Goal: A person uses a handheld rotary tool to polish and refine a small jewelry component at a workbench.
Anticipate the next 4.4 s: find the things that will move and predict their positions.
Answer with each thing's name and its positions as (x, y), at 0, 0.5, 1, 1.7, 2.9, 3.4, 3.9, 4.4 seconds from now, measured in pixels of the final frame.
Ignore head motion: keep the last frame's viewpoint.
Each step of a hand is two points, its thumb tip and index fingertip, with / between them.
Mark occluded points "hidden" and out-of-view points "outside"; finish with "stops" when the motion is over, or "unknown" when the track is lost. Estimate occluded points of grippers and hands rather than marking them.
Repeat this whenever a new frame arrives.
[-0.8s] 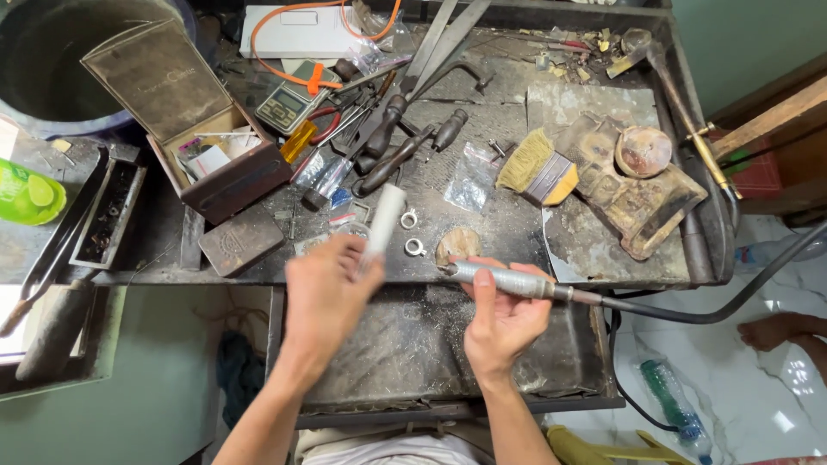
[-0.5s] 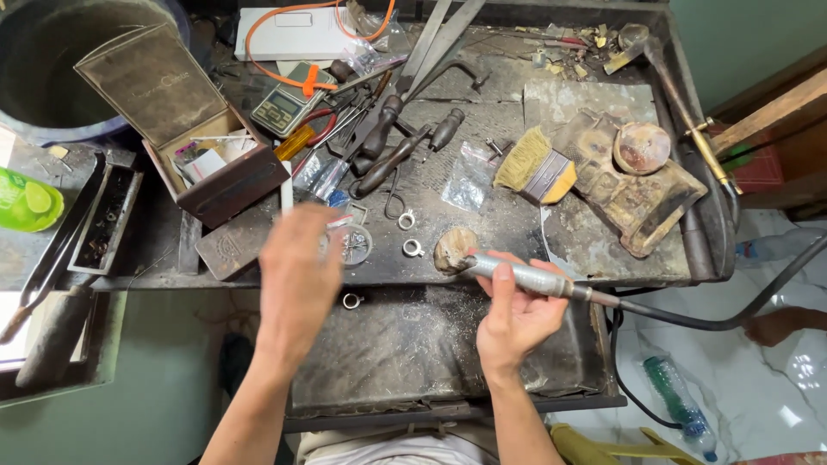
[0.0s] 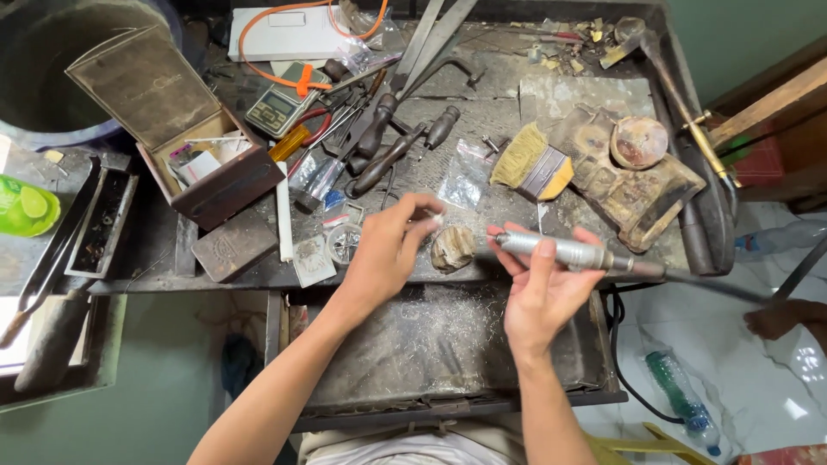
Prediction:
silver rotary tool handpiece: (558, 251) (551, 235) (551, 229) (549, 234) (543, 232) (549, 232) (545, 232) (540, 233)
small silver ring: (437, 220) (463, 220) stops
left hand: (433, 223)/(439, 207) (460, 229)/(464, 197) (462, 226)/(461, 220) stops
right hand: (546, 243)/(574, 233) (537, 226)/(561, 220) (531, 219)/(559, 214) (530, 221)/(559, 218) (511, 217)/(539, 222) (528, 218)/(554, 219) (519, 219)/(548, 222) (507, 219)/(530, 222)

